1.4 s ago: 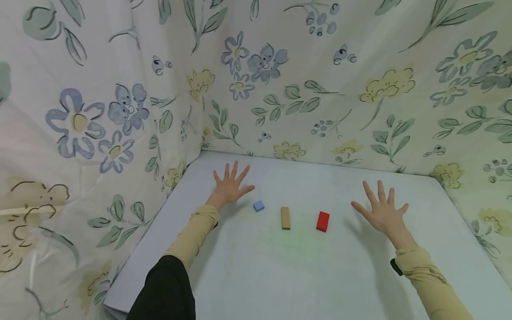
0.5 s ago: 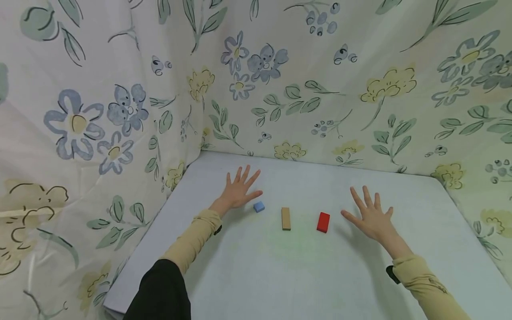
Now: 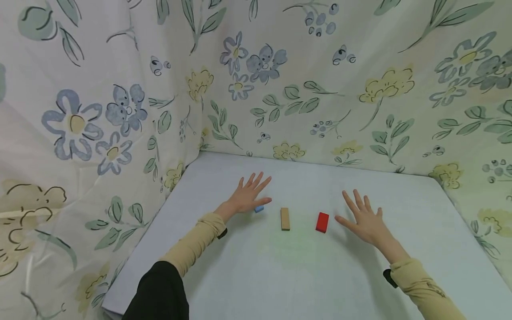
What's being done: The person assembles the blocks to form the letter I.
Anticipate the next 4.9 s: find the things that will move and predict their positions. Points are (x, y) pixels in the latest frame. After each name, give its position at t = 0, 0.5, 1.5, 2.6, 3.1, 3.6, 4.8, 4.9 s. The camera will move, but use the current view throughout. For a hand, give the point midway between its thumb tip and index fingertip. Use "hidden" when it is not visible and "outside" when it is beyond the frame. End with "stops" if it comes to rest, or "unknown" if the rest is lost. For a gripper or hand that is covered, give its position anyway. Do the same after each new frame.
left hand: (270, 188) (280, 198) (287, 214) (285, 218) stops
right hand: (341, 205) (334, 210) (328, 215) (326, 224) stops

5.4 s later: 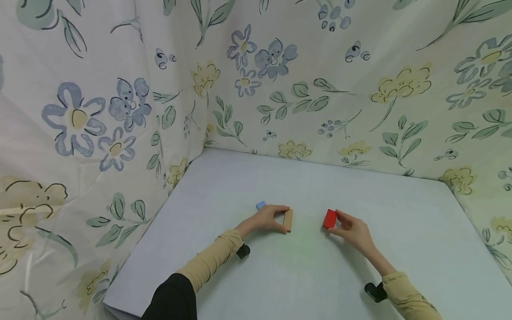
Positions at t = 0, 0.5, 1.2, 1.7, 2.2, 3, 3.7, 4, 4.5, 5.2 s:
red block: (330, 220) (328, 215) (322, 211) (316, 211) (314, 212) (311, 216) (309, 220) (309, 223) (307, 227) (306, 229)
right hand: (334, 221) (332, 217) (325, 213) (320, 213) (318, 214) (314, 218) (313, 222) (312, 224) (310, 228) (309, 230)

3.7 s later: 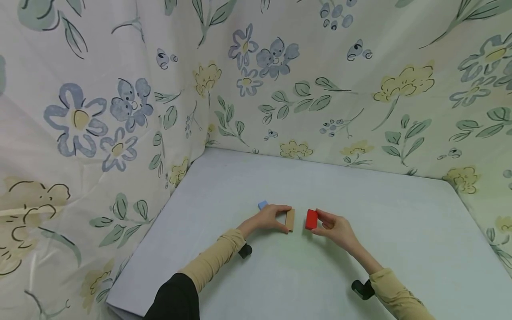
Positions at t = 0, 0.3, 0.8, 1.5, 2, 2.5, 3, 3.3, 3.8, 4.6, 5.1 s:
red block: (311, 220) (311, 222) (309, 226) stops
right hand: (315, 222) (314, 224) (312, 228) (311, 230) stops

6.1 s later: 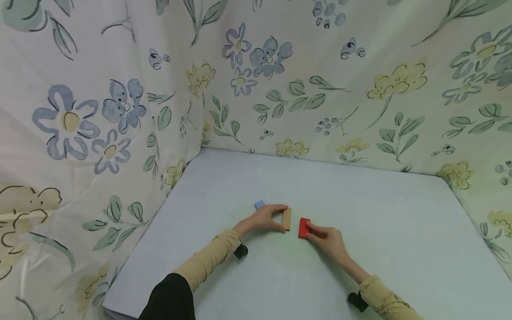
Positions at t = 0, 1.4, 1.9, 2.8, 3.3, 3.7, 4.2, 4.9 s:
long plain wooden block: (286, 219) (288, 211) (295, 206) (303, 202) (305, 200) (307, 199) (307, 197) (306, 203)
left hand: (287, 220) (289, 212) (295, 207) (304, 203) unknown

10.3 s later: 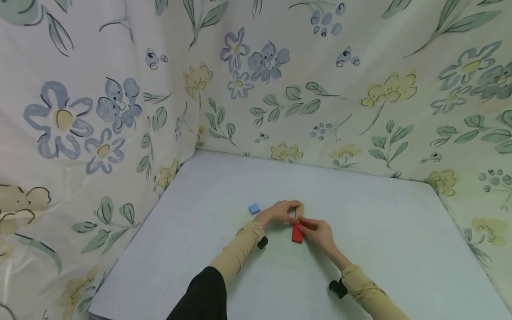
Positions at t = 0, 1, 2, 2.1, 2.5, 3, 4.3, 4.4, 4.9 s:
left hand: (301, 213) (300, 213) (290, 209) (286, 207) (266, 203) (256, 206) (254, 211) stops

